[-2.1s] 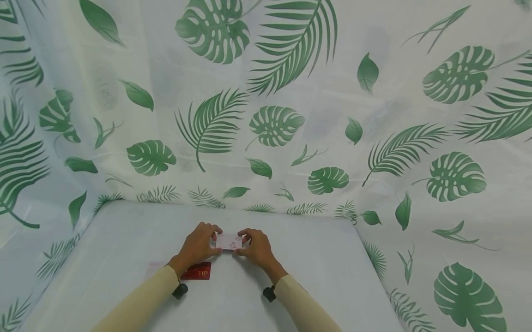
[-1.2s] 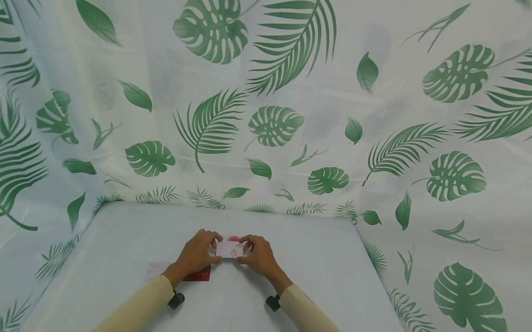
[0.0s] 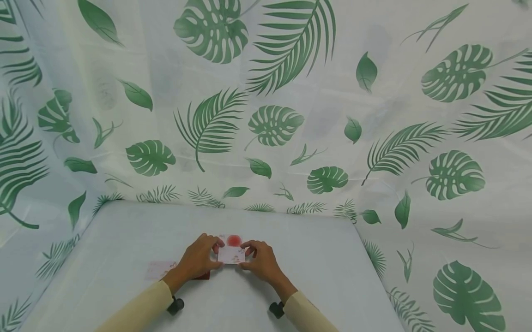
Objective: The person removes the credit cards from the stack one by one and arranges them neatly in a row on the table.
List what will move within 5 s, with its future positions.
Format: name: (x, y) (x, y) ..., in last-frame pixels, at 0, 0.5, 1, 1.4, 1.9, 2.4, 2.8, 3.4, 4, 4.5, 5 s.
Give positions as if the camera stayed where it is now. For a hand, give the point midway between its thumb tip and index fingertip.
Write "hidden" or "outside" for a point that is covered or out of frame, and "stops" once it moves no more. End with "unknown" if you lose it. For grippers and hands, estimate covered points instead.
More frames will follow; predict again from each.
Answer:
pale pink floral card: (231, 255) (231, 259) (232, 263) (232, 266) stops
left hand: (233, 254) (234, 259) (234, 263) (234, 266) (233, 267) (232, 268) (232, 268) (232, 268) (230, 258) (230, 249) (229, 242)
right hand: (249, 255) (249, 259) (249, 263) (250, 266) (249, 267) (248, 268) (249, 268) (248, 267) (250, 256) (250, 246) (249, 242)

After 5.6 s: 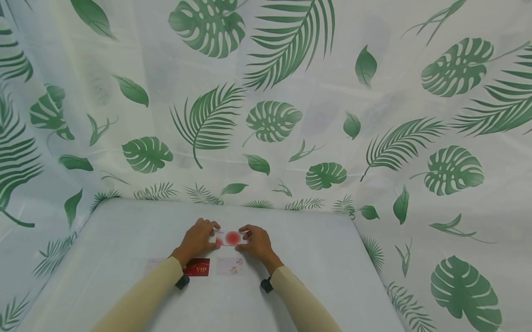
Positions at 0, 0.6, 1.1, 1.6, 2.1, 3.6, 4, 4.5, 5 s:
white card with red circles: (229, 238) (228, 238) (229, 237) (228, 237) (230, 236) (238, 238) (240, 239) (243, 241) (248, 245)
left hand: (229, 236) (230, 237) (231, 237) (232, 236) (232, 235) (239, 237) (241, 238) (245, 240) (250, 243)
right hand: (247, 238) (247, 238) (247, 237) (247, 237) (248, 237) (255, 238) (258, 240) (261, 242) (265, 245)

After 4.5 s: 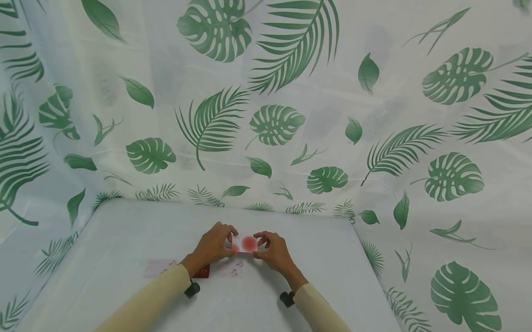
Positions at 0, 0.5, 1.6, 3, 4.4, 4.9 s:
white card with red circles: (244, 243) (249, 247) (257, 253) (264, 262) (264, 267) (264, 267)
left hand: (246, 242) (251, 245) (259, 251) (266, 260) (266, 265) (266, 265)
right hand: (262, 244) (266, 247) (275, 253) (281, 263) stops

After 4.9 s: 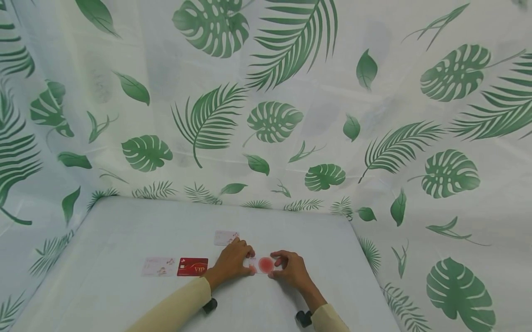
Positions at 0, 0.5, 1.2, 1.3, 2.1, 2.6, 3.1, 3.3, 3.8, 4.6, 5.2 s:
left hand: (264, 262) (263, 259) (255, 253) (254, 252) (244, 244) (237, 240) (232, 237) stops
right hand: (279, 263) (278, 258) (271, 249) (269, 247) (260, 241) (256, 238) (252, 236) (251, 235) (246, 236) stops

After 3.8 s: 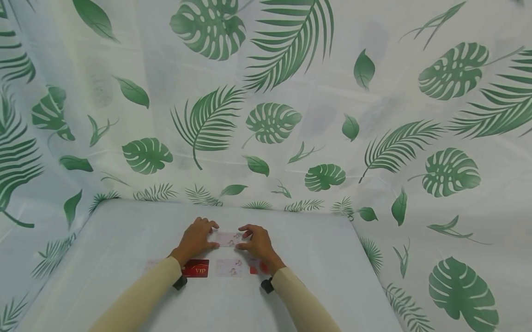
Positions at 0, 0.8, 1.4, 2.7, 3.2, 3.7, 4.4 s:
pale pink floral card: (228, 239) (228, 237) (229, 236) (233, 236) (236, 237) (240, 238) (243, 239)
left hand: (228, 236) (230, 237) (230, 237) (236, 236) (239, 236) (243, 237) (247, 238)
right hand: (247, 237) (245, 238) (245, 238) (249, 237) (252, 236) (257, 238) (262, 239)

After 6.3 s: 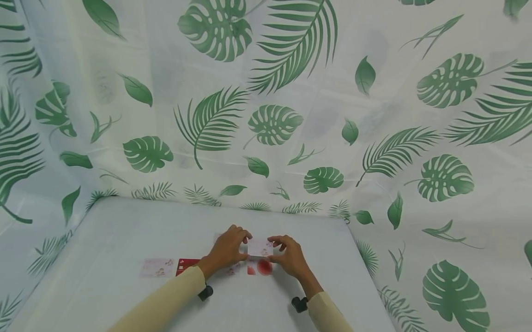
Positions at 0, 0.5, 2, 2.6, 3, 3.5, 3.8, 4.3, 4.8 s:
pale pink floral card: (260, 247) (265, 250) (276, 255) (281, 257) (284, 259) (289, 262) (291, 263) stops
left hand: (260, 246) (264, 248) (276, 252) (279, 254) (282, 255) (286, 258) (288, 260) (289, 262) (288, 264)
right hand: (277, 248) (281, 251) (295, 256) (299, 259) (303, 260) (307, 263) (309, 264) stops

